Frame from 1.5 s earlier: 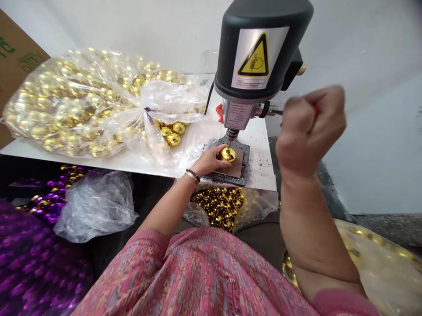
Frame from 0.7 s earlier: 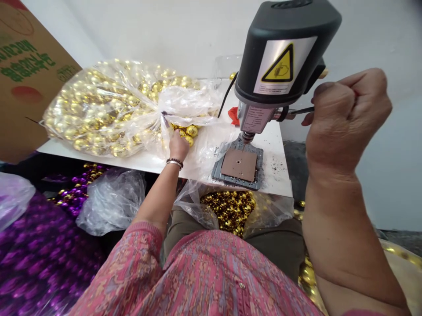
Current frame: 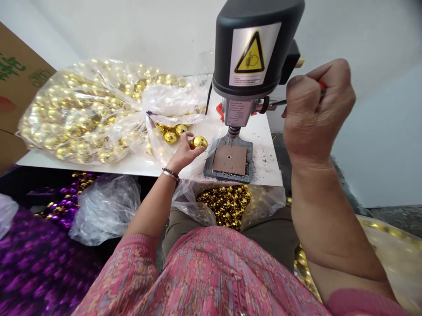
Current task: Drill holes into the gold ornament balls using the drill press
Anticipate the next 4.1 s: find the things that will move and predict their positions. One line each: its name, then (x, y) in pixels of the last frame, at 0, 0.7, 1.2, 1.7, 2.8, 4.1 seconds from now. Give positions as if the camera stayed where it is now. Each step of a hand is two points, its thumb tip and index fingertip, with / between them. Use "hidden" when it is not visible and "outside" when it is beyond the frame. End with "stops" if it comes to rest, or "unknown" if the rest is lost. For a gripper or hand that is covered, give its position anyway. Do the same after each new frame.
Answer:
drill press lever with red knob: (310, 90) (288, 82) (288, 82) (288, 82) (286, 137) (290, 99)
gold ornament ball: (200, 143) (218, 151) (223, 152) (230, 153) (231, 152) hidden
left hand: (202, 148)/(196, 135) (224, 154)/(220, 146) (228, 158)/(224, 146) (234, 160)/(232, 145) (235, 161)/(234, 147) (180, 140)/(179, 132)
right hand: (300, 73)/(303, 95) (309, 22)/(311, 47) unknown

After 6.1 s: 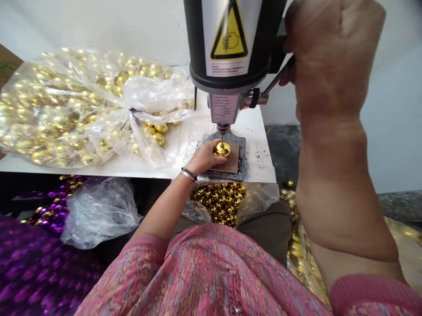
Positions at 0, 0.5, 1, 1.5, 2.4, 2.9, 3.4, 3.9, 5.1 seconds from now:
drill press lever with red knob: (284, 72) (285, 126) (278, 137) (296, 110) (280, 90) (274, 92) (302, 84) (306, 81) (308, 80)
gold ornament ball: (222, 150) (223, 149) (224, 150) (223, 150) (219, 196) hidden hidden hidden hidden
gold ornament ball: hidden hidden hidden hidden hidden hidden (161, 141) (196, 151) (221, 147)
left hand: (225, 160)/(224, 142) (225, 160)/(225, 146) (225, 160)/(225, 147) (225, 160)/(226, 145) (221, 210)/(224, 183) (195, 170)/(196, 158) (161, 147)/(161, 134) (197, 158)/(199, 139) (226, 156)/(221, 141)
right hand: outside/(311, 25) (267, 120)/(270, 120) (265, 130)/(264, 129) (283, 100)/(280, 112) (297, 48)/(305, 64) (281, 64)/(282, 73) (279, 70)/(283, 82) (283, 69)/(286, 81) (273, 63)/(302, 79)

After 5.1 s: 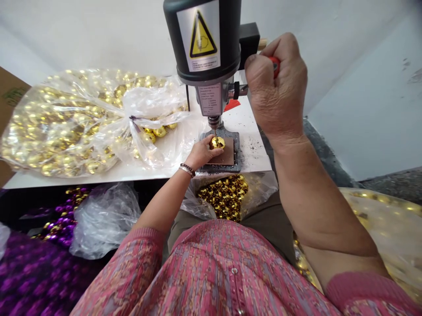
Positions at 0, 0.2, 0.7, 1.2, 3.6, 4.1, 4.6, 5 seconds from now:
drill press lever with red knob: (272, 68) (270, 75) (260, 110) (258, 118) hidden (251, 67) (257, 83) (263, 98)
gold ornament ball: hidden hidden hidden hidden (205, 144) (211, 145) (218, 146) (218, 145)
left hand: (221, 151)/(217, 138) (222, 151)/(218, 138) (222, 152)/(218, 140) (223, 152)/(220, 141) (212, 145)/(208, 141) (217, 151)/(214, 140) (221, 153)/(217, 138) (222, 154)/(220, 140)
right hand: (243, 59)/(266, 68) (243, 71)/(264, 78) (246, 107)/(249, 111) (246, 117)/(247, 120) unknown

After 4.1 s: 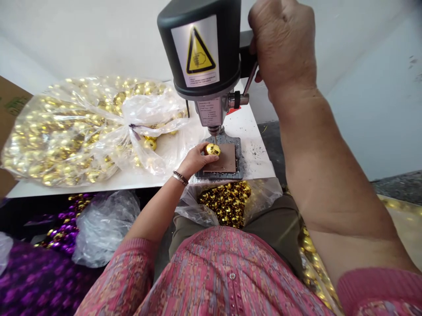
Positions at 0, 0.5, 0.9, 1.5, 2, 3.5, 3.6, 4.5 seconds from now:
drill press lever with red knob: (252, 75) (259, 93) (265, 109) (262, 127) (257, 137) hidden hidden (273, 101)
gold ornament ball: hidden hidden hidden hidden hidden (164, 147) (164, 147) (178, 153)
knotted clear plastic bag of gold balls: (89, 132) (89, 132) (89, 132) (89, 132) (89, 132) (79, 131) (81, 132) (89, 130)
left hand: (218, 157)/(214, 146) (223, 160)/(217, 144) (223, 160)/(221, 146) (223, 160)/(221, 145) (224, 160)/(221, 145) (116, 142)/(125, 142) (117, 153)/(117, 152) (176, 157)/(180, 143)

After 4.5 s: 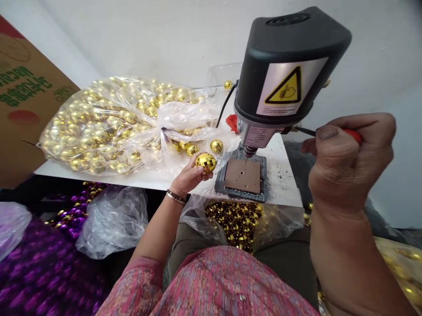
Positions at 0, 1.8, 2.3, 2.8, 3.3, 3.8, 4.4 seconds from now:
drill press lever with red knob: (340, 135) hidden hidden (313, 104) (328, 151) (318, 160) (343, 137)
gold ornament ball: (206, 163) (224, 169) (238, 166) (244, 167) stops
left hand: (205, 168)/(207, 152) (231, 173)/(223, 162) (243, 174)/(238, 159) (247, 177)/(243, 160) (248, 177)/(245, 160) stops

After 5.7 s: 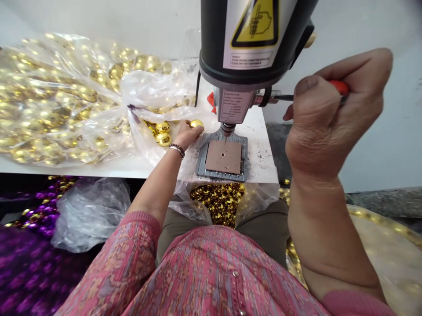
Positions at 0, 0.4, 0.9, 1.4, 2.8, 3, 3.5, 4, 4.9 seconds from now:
drill press lever with red knob: (331, 90) (326, 89) (326, 90) (318, 100) (285, 141) (289, 141) (331, 83) (325, 90) (333, 65)
gold ornament ball: (196, 127) (204, 144) (218, 147) (224, 149) (225, 149) (225, 150) (231, 182) hidden hidden
gold ornament ball: (164, 140) (164, 140) (164, 140) (164, 140) (164, 140) (164, 140) (164, 140) (165, 138) (214, 144)
left hand: (201, 125)/(193, 121) (204, 137)/(205, 132) (223, 149)/(218, 140) (226, 157)/(226, 147) (229, 157)/(227, 145) (230, 157)/(227, 147) (230, 191)/(231, 165) (165, 135)/(162, 136) (219, 149)/(213, 141)
right hand: (311, 78)/(315, 92) (309, 82)/(314, 91) (304, 80)/(314, 91) (300, 91)/(306, 97) (270, 136)/(272, 134) (277, 131)/(278, 129) (312, 65)/(314, 82) (303, 83)/(308, 91) (304, 45)/(317, 67)

